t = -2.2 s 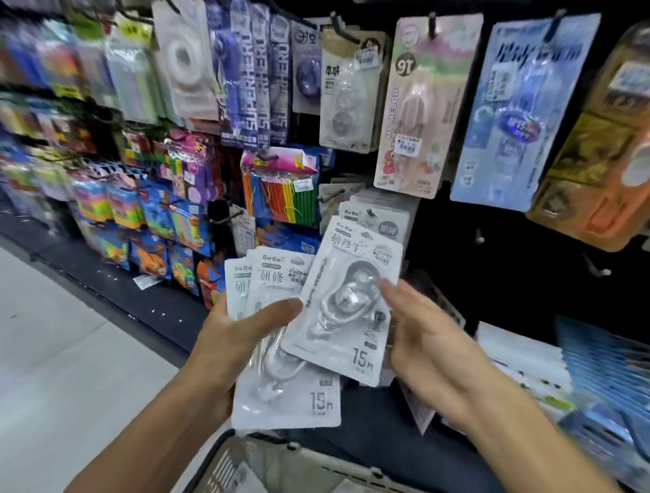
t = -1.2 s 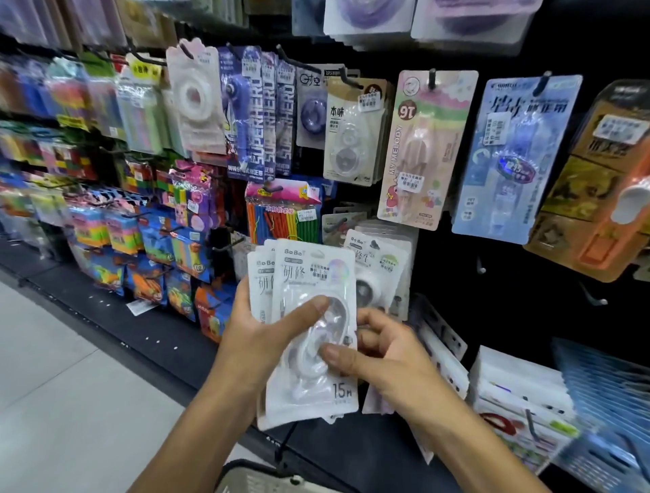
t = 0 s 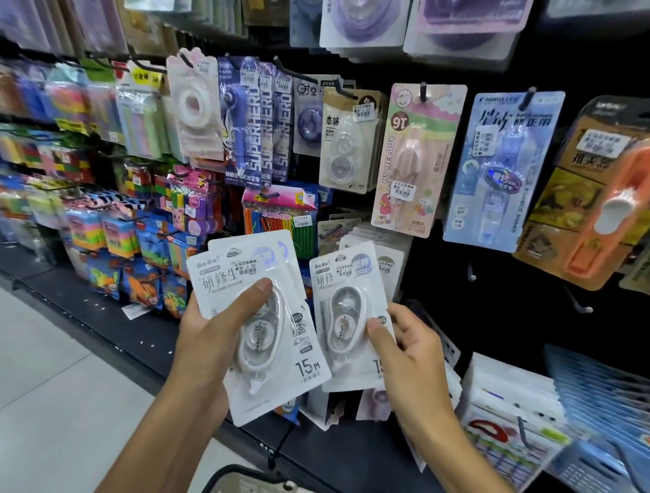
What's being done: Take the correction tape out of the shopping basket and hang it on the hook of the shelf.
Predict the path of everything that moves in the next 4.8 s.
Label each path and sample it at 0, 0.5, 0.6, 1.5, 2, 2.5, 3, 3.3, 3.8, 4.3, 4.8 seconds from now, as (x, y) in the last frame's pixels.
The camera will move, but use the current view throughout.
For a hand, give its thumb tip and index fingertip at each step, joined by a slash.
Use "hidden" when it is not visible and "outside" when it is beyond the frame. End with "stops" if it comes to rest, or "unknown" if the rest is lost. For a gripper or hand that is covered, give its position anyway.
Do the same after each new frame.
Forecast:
white correction tape pack: (351, 317) (358, 325) (368, 311) hidden hidden hidden hidden hidden hidden hidden hidden
white correction tape pack: (259, 330) (252, 340) (255, 339) (370, 302) (360, 283) hidden hidden hidden hidden hidden hidden
white correction tape pack: hidden hidden hidden (261, 342) (281, 357) (365, 305) (364, 302) (376, 285) (380, 270) hidden hidden
white correction tape pack: hidden hidden hidden hidden hidden (283, 334) (264, 327) (269, 334) (314, 330) (370, 302) (372, 301)
white correction tape pack: hidden hidden hidden hidden hidden hidden (208, 290) (213, 296) (256, 308) (261, 327) (265, 318)
left hand: (265, 294)/(255, 273) (260, 299)/(247, 279) (261, 300)/(249, 280) (269, 304)/(250, 283) (298, 321)/(268, 291) (278, 307)/(258, 286) (259, 302)/(235, 281) (268, 311)/(244, 286) (283, 302)/(282, 295) (241, 293)/(254, 284) (245, 290)/(260, 283)
right hand: (370, 317)/(359, 311) (382, 315)/(392, 300) (388, 311)/(391, 303) (395, 307)/(387, 306) (290, 361)/(314, 310) (370, 304)/(384, 285) (372, 308)/(383, 304) (385, 305)/(392, 288) (319, 334)/(341, 317) (366, 297)/(384, 291) (379, 296)/(390, 291)

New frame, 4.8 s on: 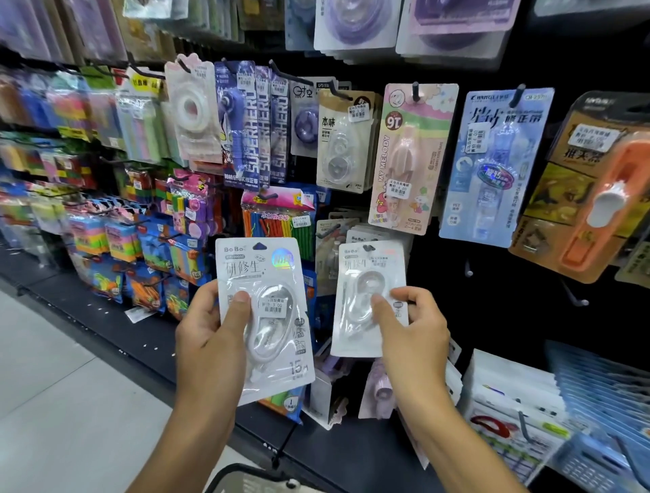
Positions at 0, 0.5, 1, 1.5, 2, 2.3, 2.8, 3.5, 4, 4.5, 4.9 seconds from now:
white correction tape pack: (370, 298) (373, 264) hidden hidden hidden hidden hidden hidden hidden hidden hidden
white correction tape pack: (265, 317) (309, 332) (361, 300) (363, 279) (369, 272) (369, 272) (369, 272) (369, 272) (369, 272) hidden hidden
white correction tape pack: hidden hidden hidden hidden hidden hidden outside outside (371, 313) (355, 300) (360, 280)
white correction tape pack: hidden hidden hidden hidden outside outside outside outside (272, 344) (267, 324) (287, 310)
left hand: (245, 289)/(258, 281) (287, 311)/(297, 294) (297, 323)/(290, 295) (298, 325)/(293, 300) outside/(289, 466) outside outside outside (283, 373)/(286, 351) (286, 327)/(272, 303) (303, 301)/(297, 279)
right hand: (377, 293)/(388, 288) (330, 321)/(344, 299) (375, 279)/(378, 265) (367, 310)/(351, 289) (352, 400)/(341, 387) outside outside (360, 489)/(353, 457) (392, 303)/(389, 307) (380, 251)/(395, 274) (365, 264)/(380, 260)

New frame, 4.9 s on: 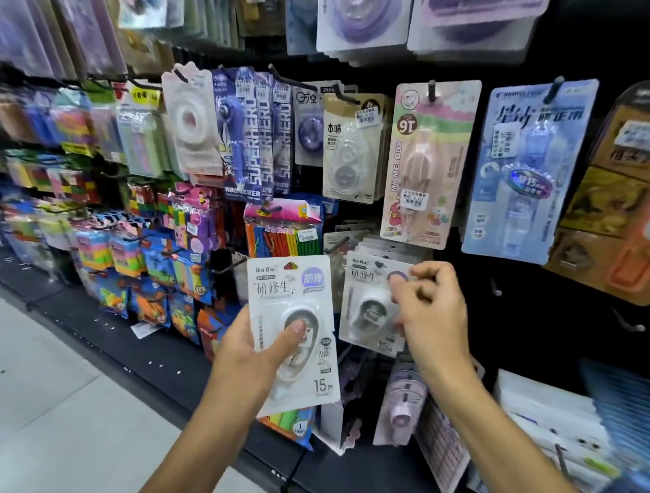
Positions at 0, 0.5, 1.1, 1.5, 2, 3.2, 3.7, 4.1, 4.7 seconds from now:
white correction tape pack: (294, 333) (371, 332) (379, 315) (370, 321) stops
left hand: (310, 330)/(303, 303) (312, 322)/(317, 319) (313, 333)/(317, 329) (323, 374)/(332, 373) outside outside outside outside outside
right hand: (378, 285)/(395, 280) (380, 308)/(384, 303) (396, 331)/(392, 305) (410, 339)/(404, 331) outside outside outside outside outside

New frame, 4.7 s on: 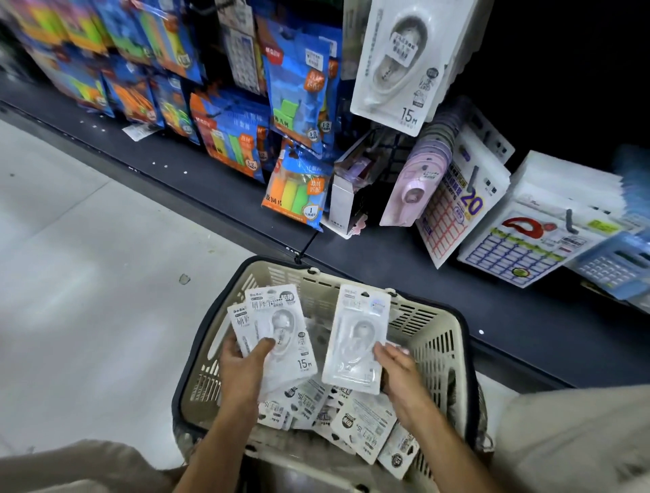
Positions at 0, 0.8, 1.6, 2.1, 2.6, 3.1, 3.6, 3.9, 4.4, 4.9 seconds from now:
white correction tape pack: hidden hidden hidden hidden hidden hidden hidden (319, 335) outside outside
white correction tape pack: hidden hidden hidden hidden (309, 354) (290, 354) (270, 351) (266, 344) (364, 154) (423, 18)
stack of white correction tape packs: (274, 341) (297, 350) (307, 361) (298, 365) (293, 351) (288, 352) (266, 345) (267, 338) (373, 125) outside
left hand: (272, 340)/(251, 325) (311, 361)/(291, 338) (325, 385)/(309, 353) (306, 361)/(299, 350) (306, 350)/(295, 341) (303, 348)/(284, 324) (283, 348)/(269, 326) (283, 343)/(272, 321) (395, 180)/(360, 111) (447, 10)/outside
right hand: (371, 349)/(363, 350) (378, 417)/(350, 383) (349, 343)/(344, 341) (326, 340)/(326, 337) (307, 322)/(323, 324) (324, 310)/(295, 322) (347, 388)/(306, 344) (330, 351)/(318, 346) (565, 112)/(529, 144) outside

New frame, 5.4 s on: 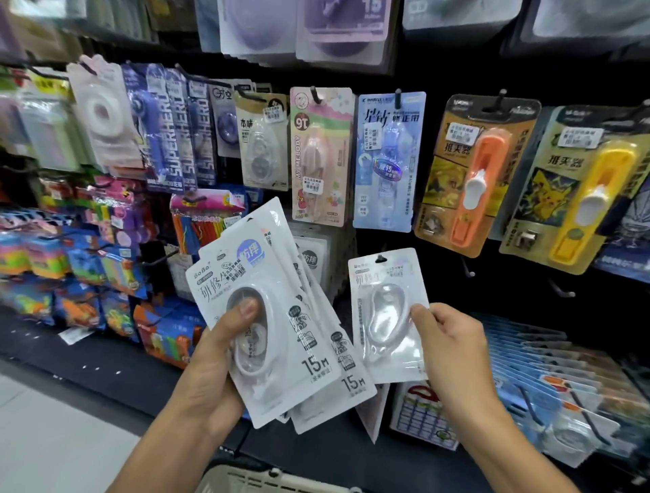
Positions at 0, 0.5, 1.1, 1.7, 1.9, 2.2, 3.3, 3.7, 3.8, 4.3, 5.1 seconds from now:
white correction tape pack: (390, 315) (385, 253) (385, 253) hidden hidden hidden hidden hidden hidden hidden hidden
white correction tape pack: (335, 381) (338, 369) (394, 320) (392, 264) hidden hidden hidden hidden hidden hidden hidden
white correction tape pack: hidden hidden (289, 263) (350, 292) (366, 307) (387, 317) hidden hidden hidden hidden hidden
white correction tape pack: (262, 327) (275, 320) (254, 329) (306, 352) (302, 356) (266, 336) (389, 315) (386, 281) (386, 281) hidden hidden
stack of white correction tape packs: (279, 320) (279, 312) (263, 314) (316, 338) (308, 345) (274, 328) (279, 324) (297, 330) (323, 351) (383, 315) (380, 301)
left hand: (260, 312)/(269, 289) (270, 318)/(276, 279) (244, 308)/(265, 280) (315, 344)/(309, 310) (308, 342)/(303, 312) (271, 326)/(275, 297) (279, 309)/(271, 291) (297, 319)/(294, 294) (318, 326)/(320, 301) (309, 360)/(294, 299) outside
right hand: (416, 304)/(426, 342) (354, 335)/(341, 352) (419, 322)/(407, 325) (368, 315)/(348, 332) (390, 317)/(377, 329) (425, 323)/(408, 334) (403, 305)/(404, 292) (357, 340)/(369, 307) (327, 362)/(341, 322) (390, 317)/(400, 285) outside

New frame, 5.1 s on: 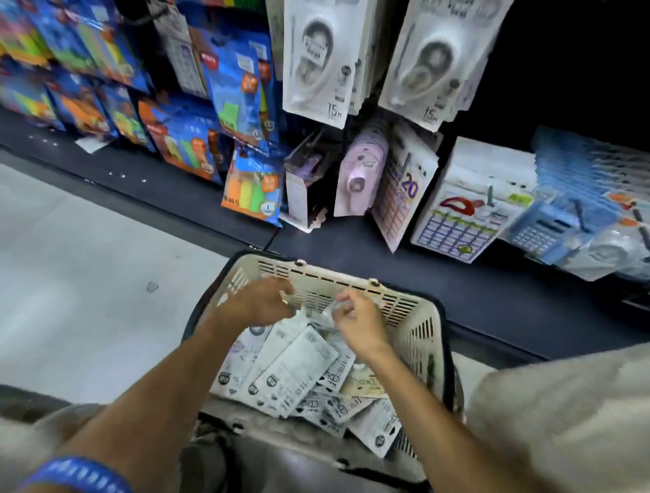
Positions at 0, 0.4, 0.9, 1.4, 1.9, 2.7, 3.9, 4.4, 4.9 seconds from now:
white correction tape pack: hidden hidden (322, 345) (312, 372) (400, 111) (445, 16) hidden hidden hidden
white correction tape pack: hidden hidden hidden hidden hidden (355, 47) (467, 11) hidden hidden
white correction tape pack: (295, 371) (295, 371) (270, 361) (243, 344) (254, 171) (346, 93) (339, 47) (450, 62) (440, 57)
left hand: (288, 318)/(286, 303) (273, 367)/(265, 351) (277, 363)/(273, 347) (253, 334)/(248, 326) (279, 178)/(262, 152) (321, 102)/outside (320, 38)/outside (326, 62)/(324, 6) (327, 119)/(313, 54)
right hand: (337, 328)/(331, 317) (303, 366)/(320, 361) (310, 336)/(307, 339) (310, 357)/(315, 356) (403, 146)/(402, 94) (447, 81)/(446, 40) (443, 49)/outside (470, 56)/outside (470, 65)/(499, 4)

